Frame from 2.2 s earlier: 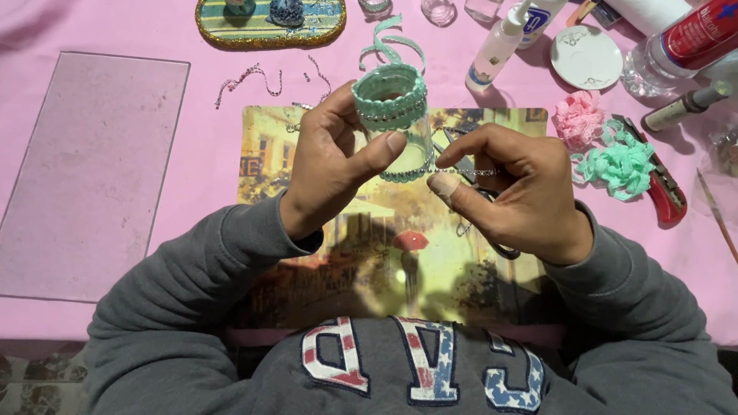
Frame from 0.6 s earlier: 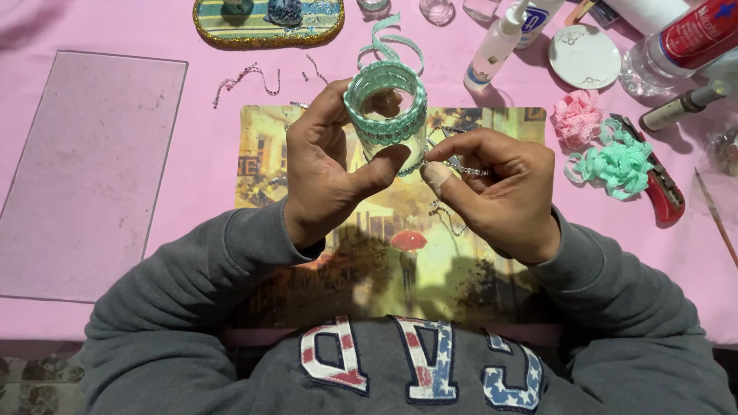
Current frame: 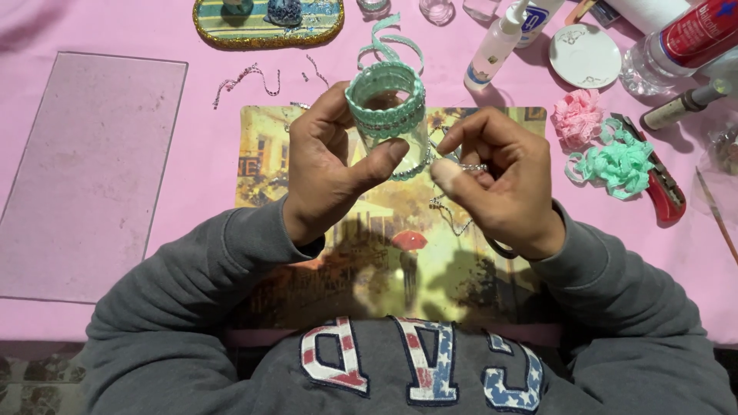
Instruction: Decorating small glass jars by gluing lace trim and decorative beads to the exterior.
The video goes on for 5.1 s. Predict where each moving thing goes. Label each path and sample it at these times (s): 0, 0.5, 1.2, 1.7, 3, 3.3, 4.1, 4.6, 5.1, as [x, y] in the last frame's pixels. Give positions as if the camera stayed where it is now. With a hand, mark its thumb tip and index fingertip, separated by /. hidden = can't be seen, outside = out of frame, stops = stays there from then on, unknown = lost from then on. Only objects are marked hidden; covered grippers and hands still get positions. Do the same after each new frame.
small glass jar with mint lace trim: [390, 119] [394, 124] [401, 125] [397, 120] [416, 132] stops
silver rhinestone chain: [466, 168] [419, 193] [443, 199] stops
black-handled scissors: [487, 196] [487, 196] [490, 197] [519, 203] [462, 220] [460, 216] [461, 208] stops
left hand: [404, 142]/[395, 93] [402, 132]/[404, 96] [412, 132]/[409, 97] [409, 127]/[404, 91] [426, 140]/[422, 108] stops
right hand: [438, 163]/[449, 148] [471, 133]/[469, 125] [531, 242]/[506, 197] [509, 253]/[517, 218] [415, 263]/[450, 216] [414, 258]/[447, 212] [418, 250]/[444, 211] [414, 248]/[442, 215] [423, 242]/[440, 221]

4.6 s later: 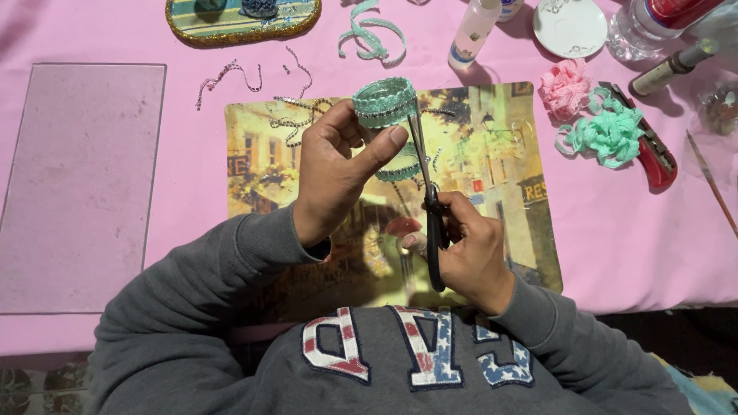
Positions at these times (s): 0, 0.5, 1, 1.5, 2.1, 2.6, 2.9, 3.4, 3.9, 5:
small glass jar with mint lace trim: [390, 127] [389, 127] [397, 133] [391, 142] [371, 125] [376, 131] [373, 130] [373, 132] [373, 128] [373, 122]
black-handled scissors: [432, 198] [435, 198] [477, 176] [457, 175] stops
left hand: [401, 133]/[394, 107] [400, 132]/[393, 103] [402, 152]/[397, 108] [390, 167]/[382, 110] [376, 160]/[344, 93] [383, 171]/[349, 99] [378, 164]/[351, 100] [384, 173]/[350, 101] [385, 166]/[351, 99] [381, 149]/[355, 97]
right hand: [400, 239]/[428, 204] [410, 233]/[427, 210] [472, 205]/[508, 185] [481, 179]/[493, 163] [421, 172]/[447, 104] [425, 160]/[433, 97] [449, 153]/[451, 108] [432, 165]/[478, 161] [438, 158]/[485, 145] [444, 144]/[455, 136]

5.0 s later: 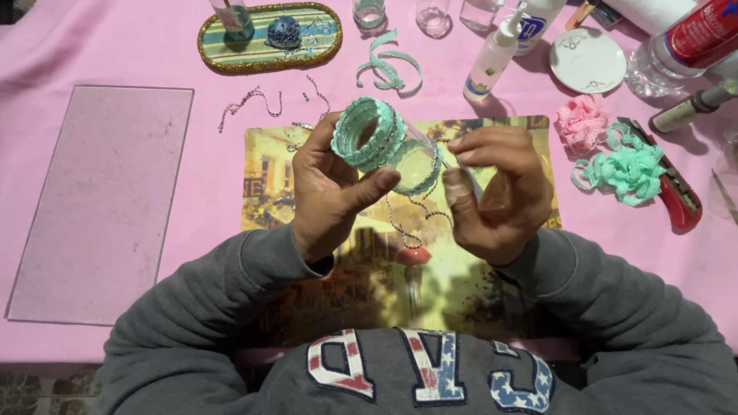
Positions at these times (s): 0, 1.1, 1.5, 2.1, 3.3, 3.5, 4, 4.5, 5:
small glass jar with mint lace trim: [387, 146] [386, 161] [387, 163] [388, 161] [387, 155] [387, 155] [341, 69] [361, 72] [376, 116]
left hand: [394, 172]/[371, 122] [398, 152]/[388, 159] [401, 154]/[396, 150] [401, 154]/[401, 137] [401, 154]/[398, 132] [401, 153]/[400, 124] [379, 66]/[357, 41] [400, 72]/[346, 65] [406, 132]/[368, 99]
right hand: [456, 170]/[467, 163] [451, 201]/[440, 192] [424, 199]/[434, 190] [457, 193]/[440, 184] [445, 215]/[425, 191] [478, 200]/[451, 179] [396, 245]/[391, 241] [434, 139]/[417, 124] [492, 91]/[486, 76]

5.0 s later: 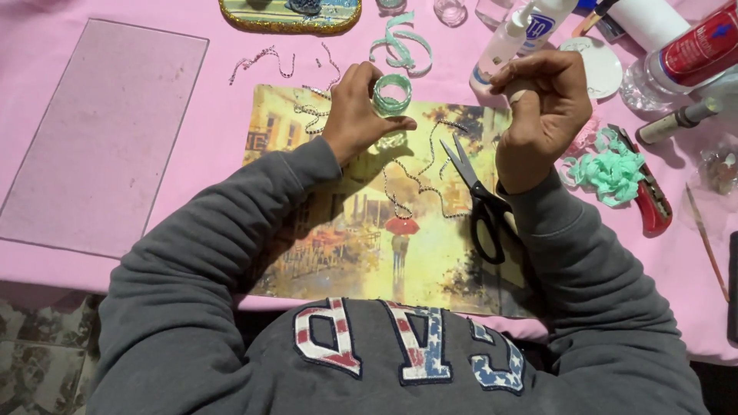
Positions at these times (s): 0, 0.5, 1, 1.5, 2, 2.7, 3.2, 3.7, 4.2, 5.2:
bundle of mint green lace trim: [608, 172] [608, 172] [608, 172] [608, 172] [614, 156] [494, 169] [553, 184] [622, 200] [611, 213] [482, 179]
left hand: [416, 123]/[383, 85] [382, 68]/[360, 35] [399, 100]/[362, 76] [381, 76]/[369, 36] [448, 237]/[434, 226] [477, 178]/[484, 141] [401, 134]/[401, 149] [357, 138]/[362, 152] [275, 36]/[273, 77] [444, 209]/[440, 170]
right hand: [519, 86]/[518, 69] [538, 62]/[550, 52] [553, 56]/[542, 57] [671, 57]/[662, 26] [576, 184]/[581, 177] [563, 94]/[543, 105] [598, 124]/[592, 118] [641, 138]/[636, 135] [600, 158]/[580, 157] [483, 184]/[466, 138]

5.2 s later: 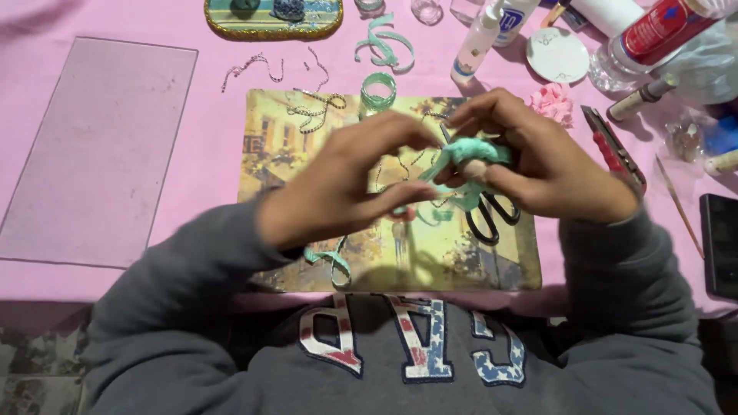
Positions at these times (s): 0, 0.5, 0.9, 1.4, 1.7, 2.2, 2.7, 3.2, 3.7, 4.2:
bundle of mint green lace trim: [467, 161] [460, 154] [434, 155] [436, 188] [444, 195] [416, 192] [415, 186] [406, 183] [400, 151] [420, 172]
left hand: [430, 196]/[424, 158] [435, 173]/[440, 144] [435, 168]/[419, 173] [438, 182]/[432, 169] [420, 191]/[417, 189] [410, 210]/[403, 203] [395, 198]/[388, 167] [361, 171]/[364, 164] [394, 155]/[391, 143] [392, 157]/[383, 150]
right hand: [467, 169]/[447, 124] [472, 145]/[477, 125] [430, 178]/[440, 150] [450, 166]/[440, 143] [431, 208]/[437, 174] [420, 198]/[416, 184] [438, 189]/[427, 159] [451, 170]/[447, 154] [458, 165]/[450, 130] [485, 195]/[445, 140]

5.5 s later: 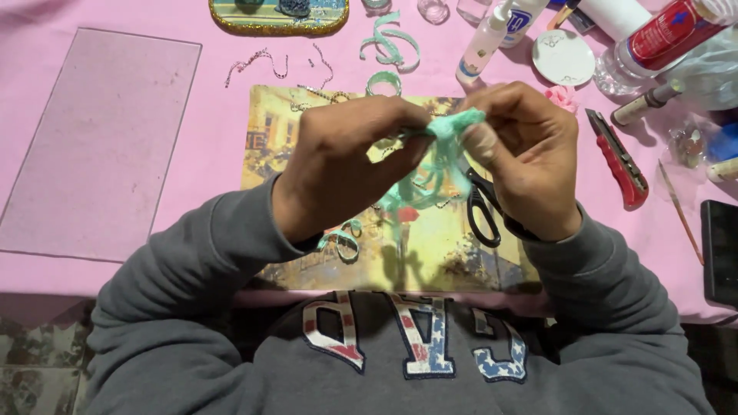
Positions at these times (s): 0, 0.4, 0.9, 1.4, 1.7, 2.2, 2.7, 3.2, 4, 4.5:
bundle of mint green lace trim: [444, 141] [430, 155] [397, 128] [410, 202] [482, 141] [469, 164] [427, 176] [407, 138] [416, 119] [439, 131]
left hand: [433, 134]/[427, 131] [416, 146]/[416, 143] [360, 102]/[346, 92] [459, 138]/[443, 114] [430, 176]/[421, 177] [390, 154]/[390, 152] [417, 167]/[412, 157] [410, 117]/[400, 91] [405, 111]/[406, 91] [425, 195]/[438, 182]
right hand: [469, 132]/[472, 120] [438, 159]/[447, 121] [530, 115]/[545, 92] [439, 178]/[433, 150] [521, 139]/[524, 102] [458, 156]/[461, 125] [451, 181]/[466, 147] [430, 158]/[436, 154] [503, 113]/[479, 88] [484, 161]/[506, 47]

